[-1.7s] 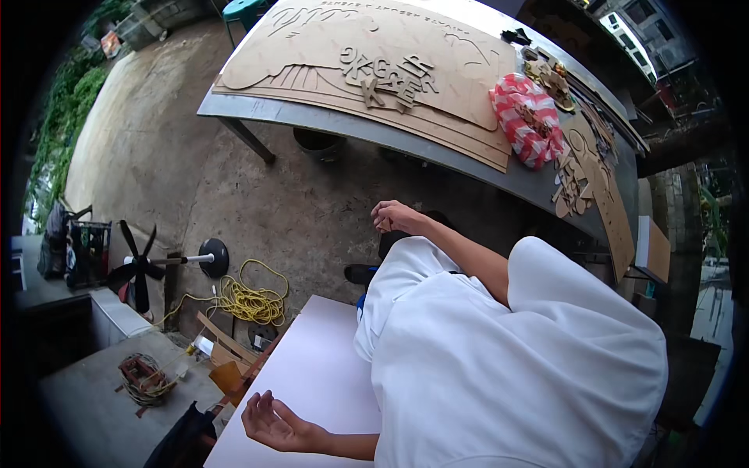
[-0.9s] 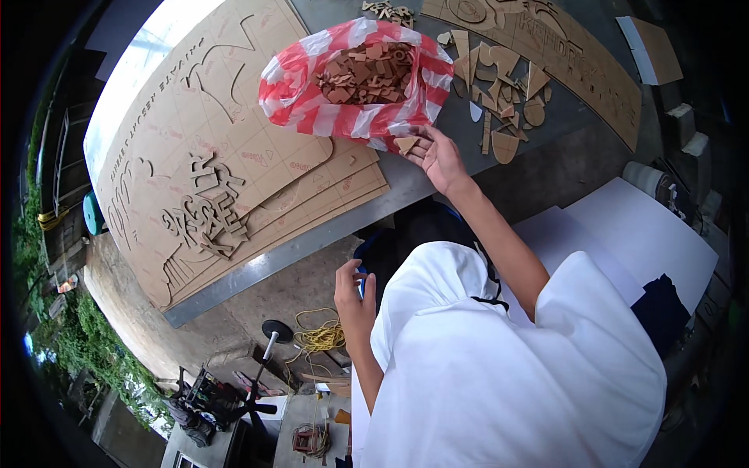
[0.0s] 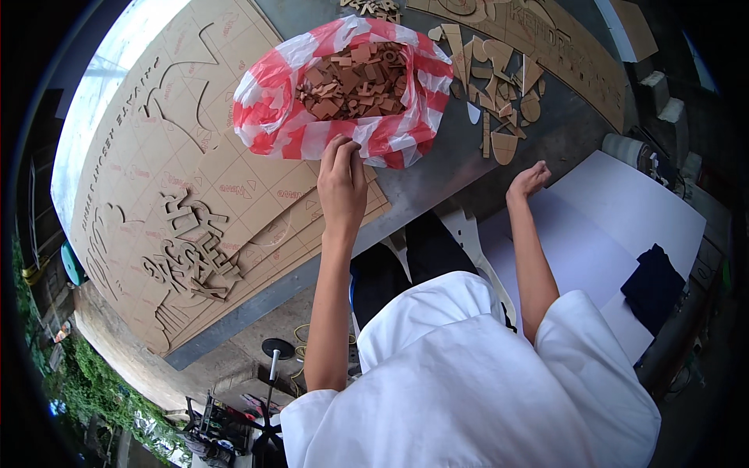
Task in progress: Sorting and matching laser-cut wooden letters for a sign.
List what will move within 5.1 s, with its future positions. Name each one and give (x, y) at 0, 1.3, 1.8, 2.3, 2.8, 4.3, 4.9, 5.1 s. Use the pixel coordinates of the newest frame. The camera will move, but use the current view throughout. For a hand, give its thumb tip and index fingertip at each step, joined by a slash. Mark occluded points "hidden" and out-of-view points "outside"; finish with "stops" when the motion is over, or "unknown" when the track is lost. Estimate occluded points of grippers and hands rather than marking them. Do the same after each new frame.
red and white striped plastic bag of cutouts: (343, 91) (340, 107) (342, 104) (344, 105) (341, 119) (350, 126) (356, 112) (356, 112)
left hand: (359, 155)/(357, 144) (367, 134)/(359, 126) (355, 133)/(344, 130) (334, 103)/(325, 102) (327, 101)/(324, 103) (378, 170)/(326, 118) (384, 127)/(362, 108) (386, 120)/(368, 109)
right hand: (544, 161)/(541, 164) (559, 116)/(548, 143) unknown

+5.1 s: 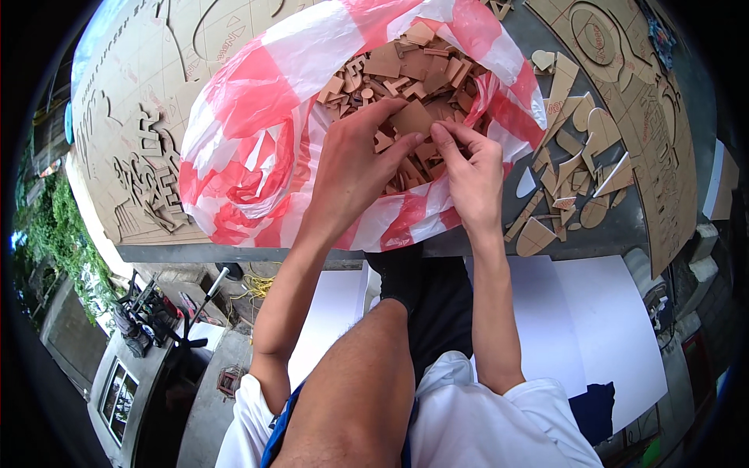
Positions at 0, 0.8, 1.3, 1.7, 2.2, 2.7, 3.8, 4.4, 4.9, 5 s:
red and white striped plastic bag of cutouts: (363, 123) (363, 123) (363, 123) (363, 123) (362, 76) (369, 89) stops
square wooden piece: (413, 119) (489, 4) hidden hidden hidden hidden hidden hidden hidden hidden
thin curved wooden strip: hidden hidden hidden hidden hidden hidden (611, 111) (608, 111) (593, 116) (588, 108)
left hand: (413, 141)/(399, 110) (423, 120)/(417, 84) (426, 136)/(423, 100) (417, 149)/(417, 135) outside (399, 61)/(402, 41) (535, 11)/(545, 9) (601, 132)/(595, 123) (597, 135)/(590, 134) (594, 131)/(584, 128)
right hand: (436, 128)/(435, 126) (508, 13)/(491, 22) (507, 95)/(494, 91) (471, 101)/(481, 67) (456, 121)/(449, 105) (488, 85)/(486, 64) (624, 145)/(617, 140) (605, 146)/(595, 144) (596, 145)/(590, 139) (590, 144)/(584, 136)

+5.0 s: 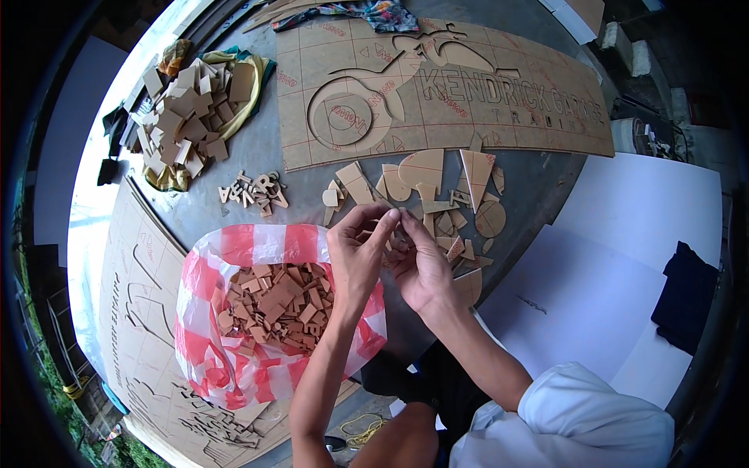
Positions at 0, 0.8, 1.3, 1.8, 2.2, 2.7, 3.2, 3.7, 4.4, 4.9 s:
thin curved wooden strip: (379, 195) (357, 183) (407, 210) hidden hidden hidden hidden hidden hidden hidden
large rectangular wooden piece: (275, 297) (275, 297) (275, 297) (275, 297) (275, 297) (293, 298) (288, 336) hidden hidden hidden
small square wooden tile: hidden hidden hidden hidden hidden hidden hidden hidden (270, 259) (280, 287)
left hand: (393, 211)/(391, 212) (352, 204)/(351, 190) (403, 238)/(394, 224) (320, 329)/(270, 301) (329, 329)/(291, 306) (309, 304)/(286, 294) (274, 337)/(301, 333) (135, 284)/(167, 247) (270, 286)/(259, 277) (257, 293)/(269, 283)
right hand: (408, 214)/(402, 210) (549, 159)/(561, 170) (541, 149)/(560, 165) (549, 146)/(563, 166) (553, 143)/(568, 162) (550, 143)/(568, 160) (549, 143)/(568, 161) (544, 144)/(564, 163) (552, 144)/(570, 163) (553, 143)/(572, 162)

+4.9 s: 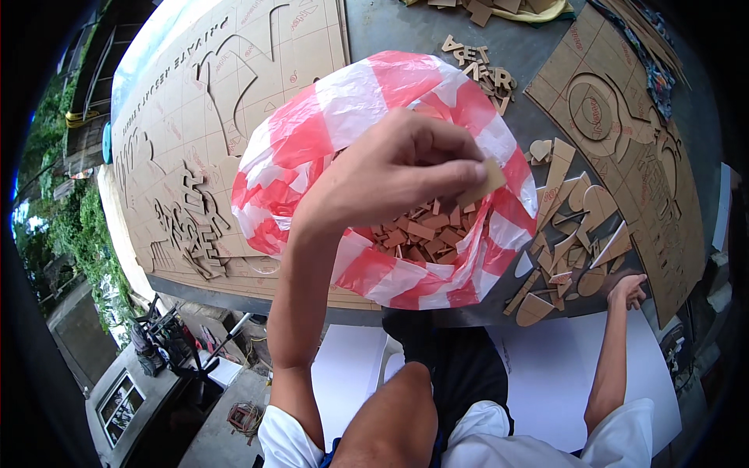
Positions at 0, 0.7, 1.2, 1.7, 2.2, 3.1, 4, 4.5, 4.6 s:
flat wooden offcut: hidden (435, 132) (431, 145) (455, 127) hidden hidden hidden hidden hidden
small wooden letter: hidden hidden hidden hidden (419, 148) (473, 53) hidden hidden hidden
left hand: (471, 165)/(472, 165) (435, 151)/(434, 126) (423, 149)/(422, 133) (458, 105)/(464, 104) (425, 166)/(416, 163) (473, 67)/(467, 44) (504, 83)/(490, 48) (412, 178)/(411, 170) (414, 193)/(410, 177)

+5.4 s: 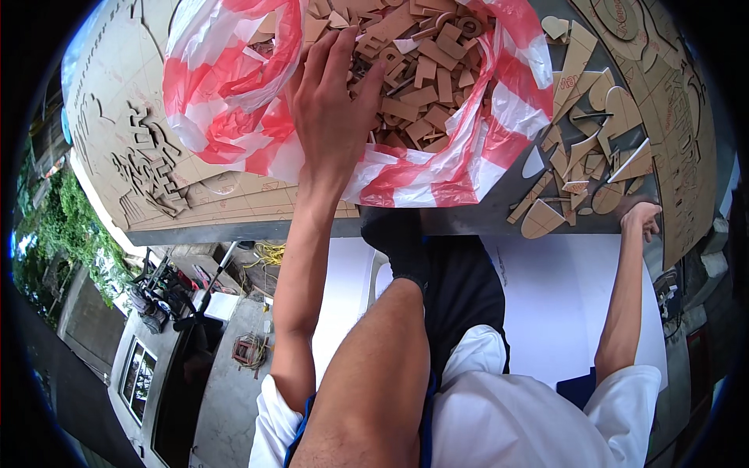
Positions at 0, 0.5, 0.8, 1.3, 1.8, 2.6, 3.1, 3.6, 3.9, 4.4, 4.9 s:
wooden letter N: hidden hidden hidden hidden hidden hidden hidden hidden (423, 25) (403, 45) (425, 27)
left hand: (382, 67)/(364, 31) (394, 85)/(390, 59) (388, 72)/(383, 51) outside outside outside unknown

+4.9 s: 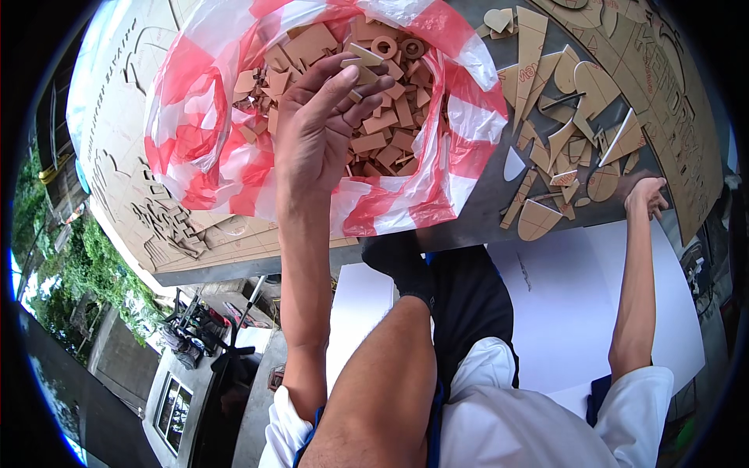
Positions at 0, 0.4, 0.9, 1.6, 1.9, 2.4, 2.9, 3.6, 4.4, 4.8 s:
wooden letter N: (363, 64) (377, 66) (389, 40) outside stops
left hand: (335, 67)/(356, 56) (330, 72)/(360, 56) (334, 41)/(375, 31) outside outside outside outside outside outside outside

